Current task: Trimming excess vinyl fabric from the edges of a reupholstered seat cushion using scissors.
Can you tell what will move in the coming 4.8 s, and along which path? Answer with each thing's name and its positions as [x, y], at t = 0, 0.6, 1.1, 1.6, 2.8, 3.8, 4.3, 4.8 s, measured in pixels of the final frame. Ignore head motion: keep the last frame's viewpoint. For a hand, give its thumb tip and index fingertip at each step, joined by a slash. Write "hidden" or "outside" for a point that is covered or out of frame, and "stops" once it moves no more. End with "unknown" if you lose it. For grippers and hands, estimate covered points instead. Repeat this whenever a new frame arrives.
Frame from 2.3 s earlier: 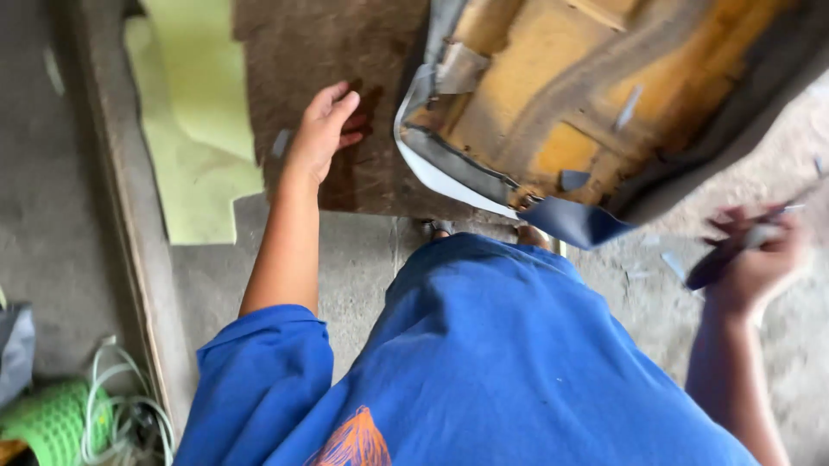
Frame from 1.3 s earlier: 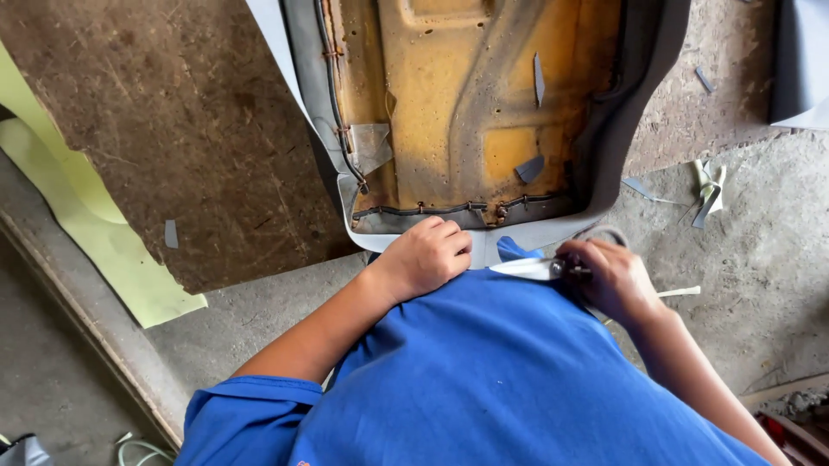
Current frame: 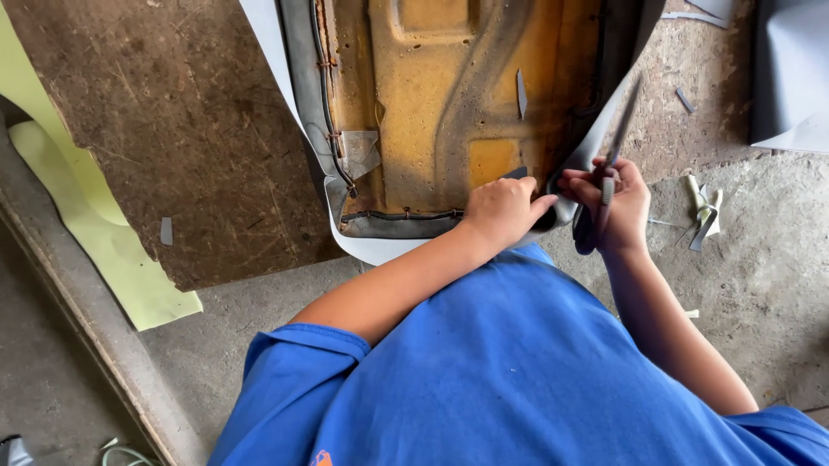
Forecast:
large scissors with maroon handles: [607, 175] [617, 172] [633, 177] [637, 169] [657, 160] [589, 178] [597, 172] [620, 210]
seat cushion with grey vinyl cover: [460, 71] [466, 71] [463, 79] [464, 76] [449, 68] [444, 72] [436, 59] [440, 55]
left hand: [550, 199]/[529, 198] [584, 217]/[562, 219] [568, 245]/[562, 254] [589, 221]/[574, 218] [576, 139]/[561, 151] [578, 139]/[562, 140] [565, 145]/[567, 130] [585, 193]/[551, 191]
right hand: [568, 175]/[596, 161] [579, 174]/[608, 162] [597, 178]/[618, 173] [596, 168]/[619, 161] [617, 158]/[640, 151] [548, 187]/[598, 170] [574, 189]/[609, 165] [596, 199]/[612, 193]

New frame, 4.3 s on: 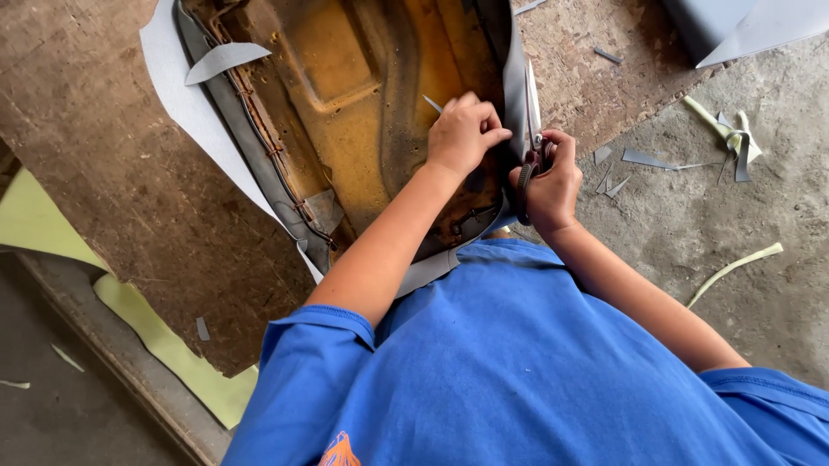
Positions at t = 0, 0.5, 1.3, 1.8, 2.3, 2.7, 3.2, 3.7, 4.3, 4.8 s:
large scissors with maroon handles: [535, 149] [571, 175] [512, 300] [516, 270] [519, 244] [524, 222] [525, 209] [529, 179] [535, 148] [540, 113]
thin grey vinyl strip: hidden hidden hidden hidden [518, 205] [523, 209] [512, 200] [510, 189] [514, 185] [499, 199]
left hand: [499, 136]/[493, 123] [526, 172]/[501, 181] [522, 204]/[513, 208] [531, 220]/[519, 223] [516, 239]/[504, 241] [520, 255]/[509, 261] [502, 258]/[486, 261] [501, 273]/[483, 277] [508, 296]/[488, 296] [478, 318]/[472, 320]
right hand: [522, 171]/[543, 138] [541, 174]/[559, 162] [537, 301]/[479, 295] [535, 265]/[488, 260] [544, 242]/[489, 251] [553, 219]/[489, 233] [550, 198]/[498, 212] [548, 169]/[503, 187] [554, 134]/[510, 158] [563, 85]/[514, 129]

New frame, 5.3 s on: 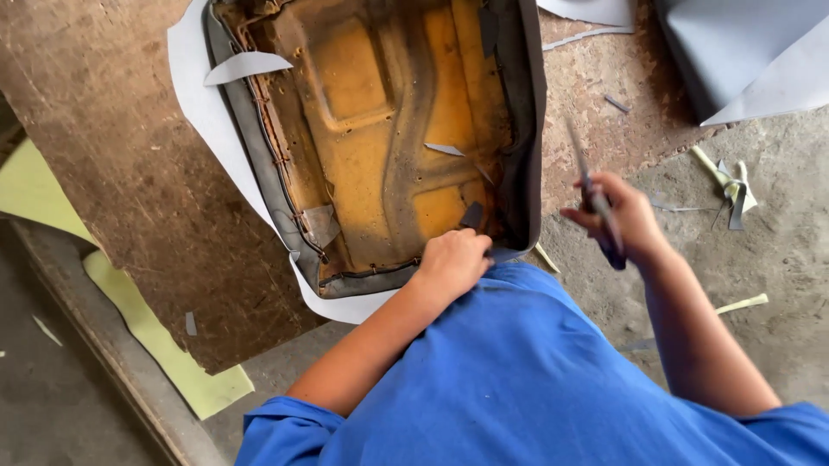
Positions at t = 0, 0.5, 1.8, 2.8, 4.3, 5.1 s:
large scissors with maroon handles: [593, 197] [576, 229] [541, 242] [481, 260] [406, 292] [406, 315]
seat cushion with grey vinyl cover: [382, 129] [390, 133] [389, 135] [386, 147] [322, 232] [322, 232]
long dark grey vinyl strip: hidden hidden hidden hidden [370, 320] [420, 317]
left hand: [495, 262]/[480, 250] [456, 258]/[458, 228] [440, 252]/[441, 220] [423, 275]/[421, 276] [451, 330]/[451, 336] [516, 362]/[523, 361]
right hand: [566, 216]/[580, 192] [572, 264]/[567, 223] [541, 271]/[545, 241] [491, 285]/[466, 242] [421, 317]/[427, 296] [393, 330]/[417, 317]

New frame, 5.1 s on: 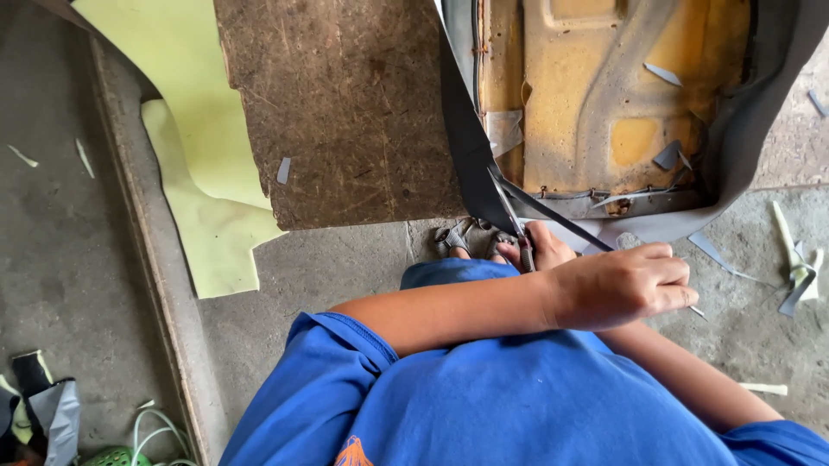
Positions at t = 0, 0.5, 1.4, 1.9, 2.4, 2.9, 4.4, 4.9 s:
large scissors with maroon handles: [521, 236] [498, 224] [507, 220] [579, 302] [569, 239] [556, 224] [590, 161] [558, 84]
seat cushion with grey vinyl cover: [615, 52] [615, 52] [615, 52] [595, 62] [605, 63] [594, 43] [580, 43] [599, 45]
long dark grey vinyl strip: [570, 227] [568, 240] [550, 386] outside [584, 401] [592, 379] hidden hidden
left hand: [682, 296]/[689, 297] [665, 314]/[676, 316] [484, 426]/[499, 414] [483, 189]/[477, 180] [501, 175]/[491, 173] [485, 186]/[476, 184] [510, 222]/[500, 237] [483, 198]/[479, 196]
right hand: [502, 245]/[530, 242] [474, 224]/[505, 228] [495, 197]/[520, 203] [551, 313]/[586, 294] [533, 233]/[572, 224] [521, 222]/[552, 205] [602, 170]/[602, 177] [575, 90]/[581, 97]

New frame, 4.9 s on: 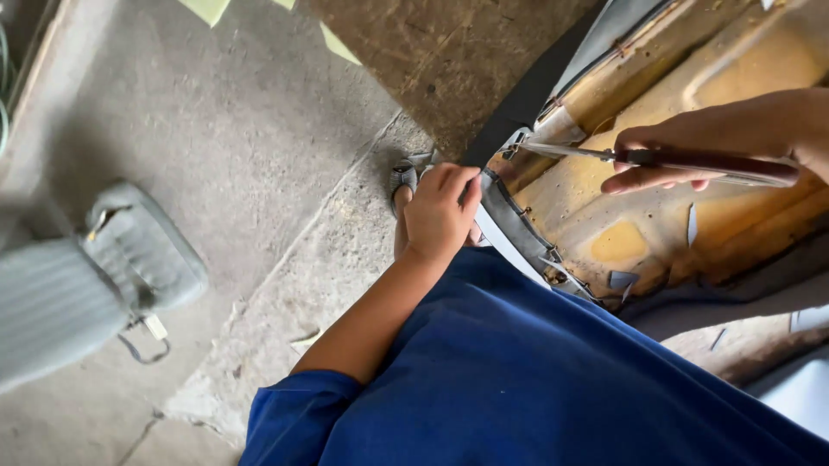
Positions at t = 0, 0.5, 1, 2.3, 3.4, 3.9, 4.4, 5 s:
large scissors with maroon handles: [628, 157] [605, 134] [581, 135] [582, 203] [543, 215] [545, 216] [513, 229] [465, 237]
seat cushion with grey vinyl cover: [700, 168] [695, 159] [690, 161] [695, 148] [687, 149] [699, 142] [655, 165] [657, 190]
curled grey vinyl strip: hidden hidden hidden [688, 146] [612, 176] stops
left hand: [476, 174]/[475, 170] [483, 189]/[488, 188] [492, 192]/[498, 185] [493, 209]/[491, 191] [500, 210]/[502, 186] [498, 154]/[498, 159] [496, 171]/[494, 168] [492, 180]/[492, 181]
right hand: [632, 177]/[627, 186] [596, 156]/[625, 167] [565, 171]/[607, 165] [566, 231]/[579, 226] [520, 238]/[561, 235] [510, 246]/[555, 223] [465, 247]/[526, 232] [426, 235]/[474, 246]

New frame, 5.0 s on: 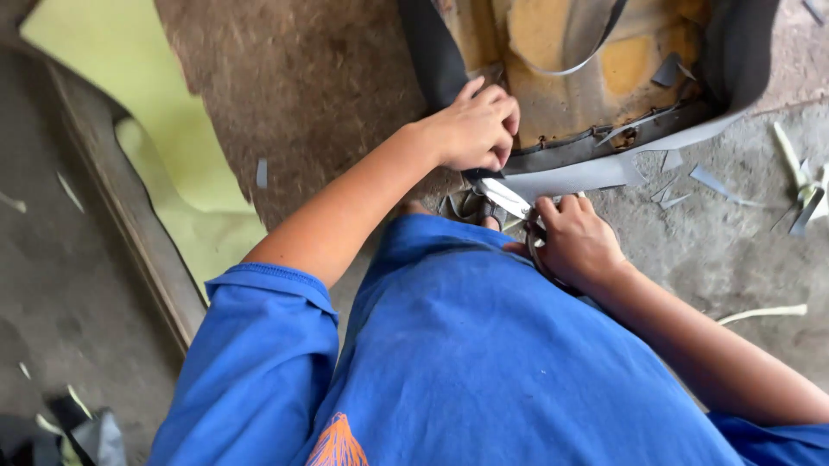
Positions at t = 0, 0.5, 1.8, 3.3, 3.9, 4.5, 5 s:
large scissors with maroon handles: [531, 217] [497, 222] [492, 209] [543, 139] [491, 254] [466, 264] [420, 229]
seat cushion with grey vinyl cover: [596, 26] [534, 39] [498, 44] [513, 28] outside outside outside
left hand: [496, 168]/[496, 168] [498, 169]/[495, 165] [500, 173]/[501, 172] [485, 143]/[488, 123] [494, 176]/[495, 152] [498, 175]/[500, 161] [483, 178]/[481, 166]
right hand: [507, 249]/[544, 214] [478, 230]/[514, 221] [475, 219]/[510, 204] [506, 148]/[550, 140] [485, 259]/[481, 237] [466, 273]/[450, 247] [433, 245]/[404, 213]

